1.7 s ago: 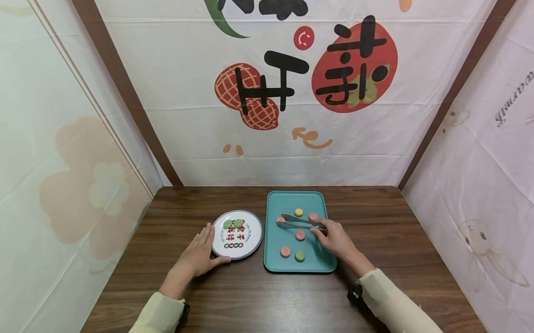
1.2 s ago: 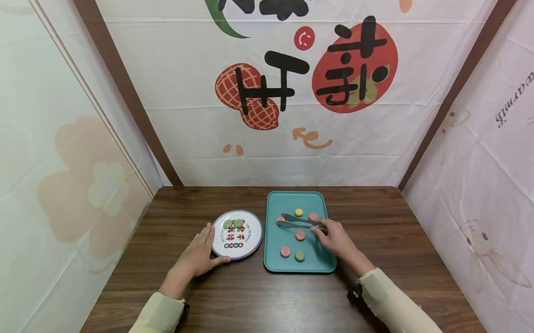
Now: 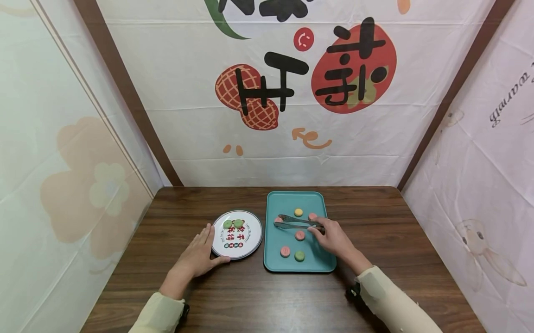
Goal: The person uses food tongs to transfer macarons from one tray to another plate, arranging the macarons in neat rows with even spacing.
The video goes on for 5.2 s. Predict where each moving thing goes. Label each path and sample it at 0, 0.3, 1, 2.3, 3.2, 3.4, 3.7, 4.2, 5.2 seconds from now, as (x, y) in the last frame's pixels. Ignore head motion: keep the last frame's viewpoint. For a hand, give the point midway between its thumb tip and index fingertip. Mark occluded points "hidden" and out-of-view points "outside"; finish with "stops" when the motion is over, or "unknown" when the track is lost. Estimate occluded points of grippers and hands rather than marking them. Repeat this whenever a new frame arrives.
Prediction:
metal food tongs: (299, 223) (299, 223) (295, 220) (279, 223) (272, 222) stops
pink macaron: (279, 220) (278, 220) (273, 217) (256, 222) (251, 223) stops
right hand: (298, 225) (297, 225) (293, 224) (276, 225) (270, 222) stops

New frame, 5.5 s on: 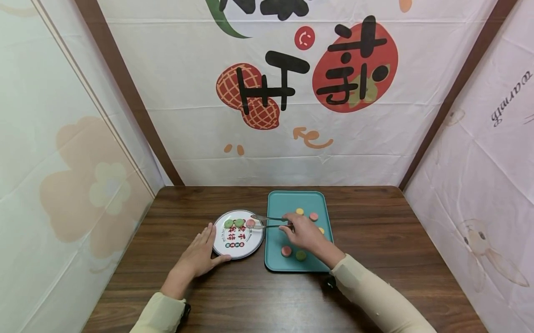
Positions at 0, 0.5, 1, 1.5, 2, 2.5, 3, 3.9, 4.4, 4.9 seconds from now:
metal food tongs: (272, 222) (279, 220) (286, 219) (293, 219) (303, 217) (313, 216) stops
right hand: (269, 223) (276, 223) (283, 221) (291, 222) (301, 220) (311, 221) stops

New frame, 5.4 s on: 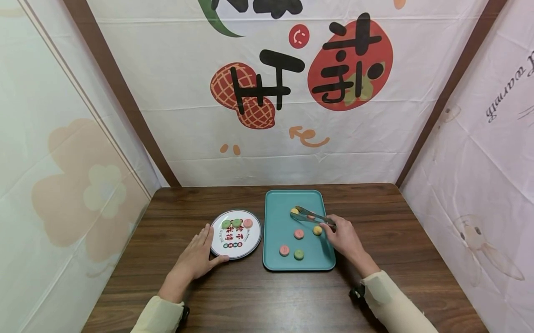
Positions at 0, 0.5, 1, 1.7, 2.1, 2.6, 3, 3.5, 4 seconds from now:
metal food tongs: (313, 216) (310, 216) (306, 217) (300, 219) (295, 220) (288, 222) (282, 225) (275, 226) (267, 228)
yellow macaron: (295, 211) (292, 212) (287, 211) (278, 214) (273, 216) (265, 218) (260, 222) (252, 223) (245, 225)
right hand: (311, 222) (308, 222) (305, 223) (297, 224) (295, 228) (288, 227) (281, 230) (274, 231) (268, 230)

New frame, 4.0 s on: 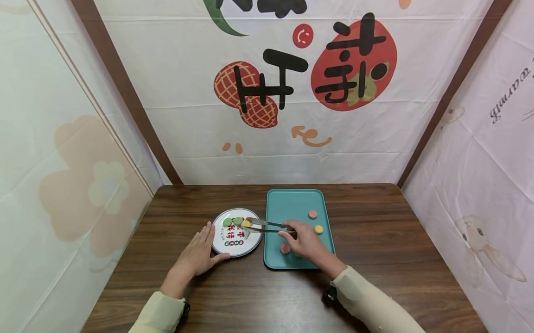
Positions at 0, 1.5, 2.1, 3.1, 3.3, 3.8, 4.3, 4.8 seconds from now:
metal food tongs: (269, 227) (251, 229) (247, 230) (244, 232) (244, 231) (245, 229) (253, 228) (267, 224)
yellow macaron: (246, 224) (229, 228) (226, 230) stops
right hand: (269, 229) (250, 232) (246, 232) (243, 234) (243, 233) (245, 232) (253, 229) (265, 227)

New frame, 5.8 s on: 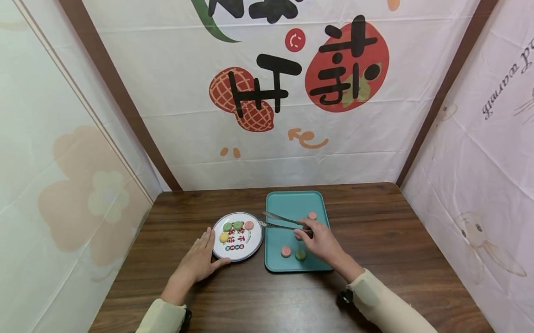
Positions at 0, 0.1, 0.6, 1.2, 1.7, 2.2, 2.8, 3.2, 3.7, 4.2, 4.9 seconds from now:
metal food tongs: (285, 223) (287, 223) (295, 224) (298, 234) (301, 242) (303, 246) (304, 249) (304, 250) (304, 244) (300, 238) (294, 235)
pink macaron: (286, 252) (286, 252) (286, 252) (286, 252) (286, 252) (286, 252) (287, 250) (286, 250) (286, 244) (282, 239) (275, 234)
right hand: (284, 227) (286, 227) (293, 229) (299, 238) (303, 244) (305, 248) (306, 251) (307, 251) (306, 247) (302, 243) (293, 240)

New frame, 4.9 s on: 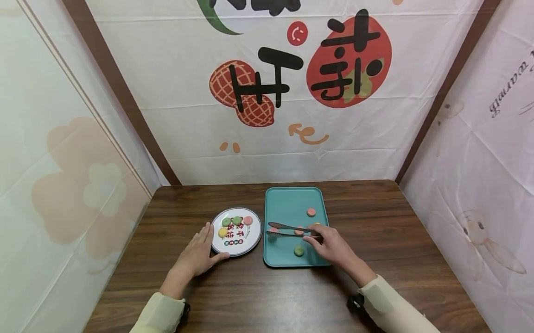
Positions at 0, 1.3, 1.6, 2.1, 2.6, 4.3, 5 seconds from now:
metal food tongs: (293, 231) (278, 228) (276, 228) (272, 227) (268, 227) (257, 227) (254, 227)
pink macaron: (274, 230) (259, 227) (257, 227) (253, 227) (249, 227) (240, 228) (237, 229)
right hand: (292, 236) (279, 231) (277, 230) (272, 230) (268, 230) (257, 230) (253, 231)

